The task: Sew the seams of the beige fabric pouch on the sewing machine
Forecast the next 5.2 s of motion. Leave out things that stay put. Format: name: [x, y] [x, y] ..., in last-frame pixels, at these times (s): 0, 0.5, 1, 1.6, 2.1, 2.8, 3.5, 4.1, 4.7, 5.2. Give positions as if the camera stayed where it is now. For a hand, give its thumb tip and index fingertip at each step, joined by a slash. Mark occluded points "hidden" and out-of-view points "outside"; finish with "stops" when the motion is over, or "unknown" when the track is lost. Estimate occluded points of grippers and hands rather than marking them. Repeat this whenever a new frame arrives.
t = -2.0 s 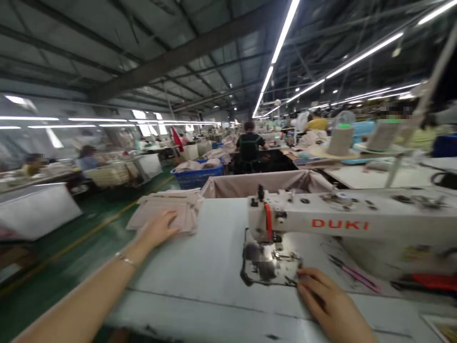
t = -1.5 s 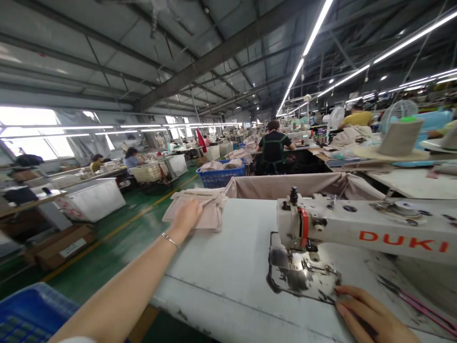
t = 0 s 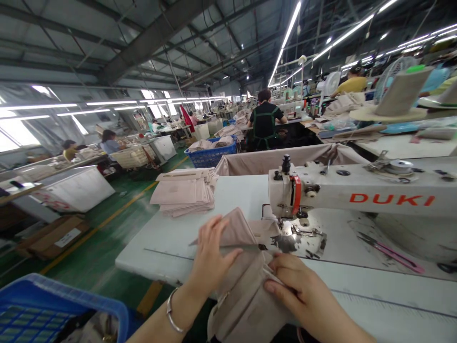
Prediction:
beige fabric zipper pouch: [246, 300] [249, 300] [251, 299] [271, 305] [274, 314] [272, 314] [251, 231] stops
beige fabric zipper pouch: [232, 232] [205, 194] [187, 185] stops
left hand: [238, 247]/[232, 225] [180, 183]/[184, 180] [234, 228]/[241, 224] [266, 276]/[268, 266] [270, 277]/[266, 271] [268, 277]/[265, 272] [277, 213]/[277, 209] [278, 236]/[288, 230] [276, 237]/[286, 231] [281, 247]/[284, 231]

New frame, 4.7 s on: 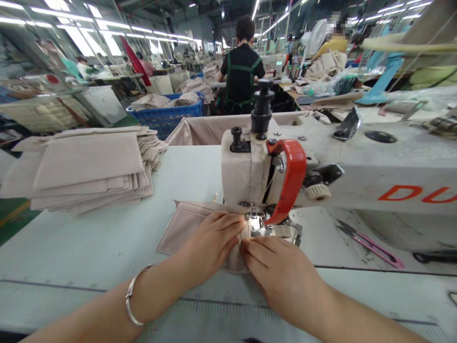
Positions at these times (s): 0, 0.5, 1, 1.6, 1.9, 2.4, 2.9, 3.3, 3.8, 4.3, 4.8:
beige fabric zipper pouch: [204, 235] [203, 234] [206, 234] [207, 231] [209, 219] [209, 220] [210, 217] [209, 202] [208, 198] [203, 264] [223, 299]
left hand: [237, 238]/[251, 227] [243, 253]/[249, 228] [235, 255]/[252, 242] [243, 258]/[257, 247] [241, 246]/[256, 238] [246, 257]/[255, 251] [243, 252]/[251, 248] [243, 228]/[250, 228] [242, 219]/[245, 220] [244, 230]/[243, 236] [238, 239]/[253, 235]
right hand: [254, 268]/[243, 262] [255, 265]/[242, 257] [272, 234]/[271, 229] [257, 283]/[244, 277] [258, 278]/[243, 265] [268, 269]/[256, 268] [267, 267]/[249, 257] [262, 258]/[248, 240] [260, 257]/[248, 242] [263, 260]/[247, 245] [263, 263]/[245, 249]

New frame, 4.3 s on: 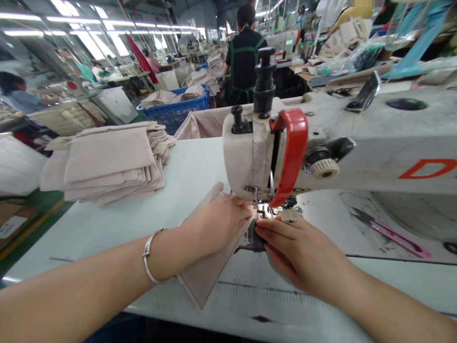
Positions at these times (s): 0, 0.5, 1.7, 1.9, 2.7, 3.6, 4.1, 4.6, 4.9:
beige fabric zipper pouch: [213, 248] [232, 279] [231, 261] [232, 261] [232, 259] [228, 234] [228, 208] [226, 185] [225, 177]
left hand: [252, 217]/[251, 223] [245, 225]/[261, 222] [251, 339]/[268, 326] [252, 334]/[267, 328] [251, 340]/[265, 334] [246, 300]/[261, 295] [247, 252]/[259, 246] [250, 217]/[257, 216] [248, 209]/[254, 208]
right hand: [270, 246]/[255, 232] [271, 249]/[252, 235] outside/[267, 339] outside/[269, 339] outside/[272, 336] [274, 295]/[257, 291] [267, 265]/[256, 254] [265, 240]/[256, 222] [264, 237]/[255, 227]

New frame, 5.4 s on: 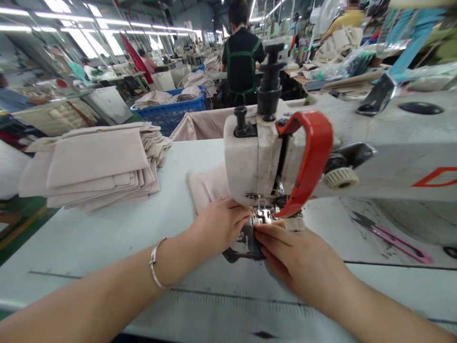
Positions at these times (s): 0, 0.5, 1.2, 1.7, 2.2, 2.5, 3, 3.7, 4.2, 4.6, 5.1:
beige fabric zipper pouch: [216, 191] [217, 248] [215, 239] [213, 217] [217, 208] [218, 210] [215, 210] [215, 201] [215, 201] [216, 201] [206, 217]
left hand: [247, 218]/[254, 218] [249, 292]/[255, 247] [260, 277]/[267, 254] [254, 244]/[260, 230] [248, 228]/[253, 225] [251, 236]/[257, 232] [255, 234]/[261, 233] [251, 218]/[257, 220] [250, 217]/[256, 219] [251, 221]/[258, 222] [245, 250]/[231, 251]
right hand: [268, 246]/[255, 237] [275, 256]/[259, 249] [279, 257]/[258, 249] [282, 242]/[261, 227] [287, 222]/[289, 228] [272, 244]/[268, 246] [269, 242]/[261, 240] [271, 227]/[262, 221] [270, 227]/[263, 225] [269, 229]/[262, 229] [271, 240]/[257, 232]

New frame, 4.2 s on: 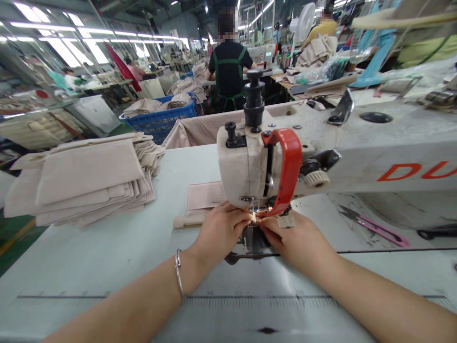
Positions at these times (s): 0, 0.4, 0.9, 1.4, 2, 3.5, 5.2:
beige fabric zipper pouch: [212, 206] [214, 206] [205, 222] [190, 290] [187, 294] outside outside
left hand: [248, 218]/[253, 219] [248, 222]/[255, 223] [244, 250]/[232, 253] [176, 335]/outside [169, 277]/[151, 244] outside/[170, 302] outside
right hand: [267, 227]/[260, 225] [266, 228]/[259, 229] [268, 238]/[254, 232] [244, 286]/[228, 281] [244, 290]/[224, 289] unknown

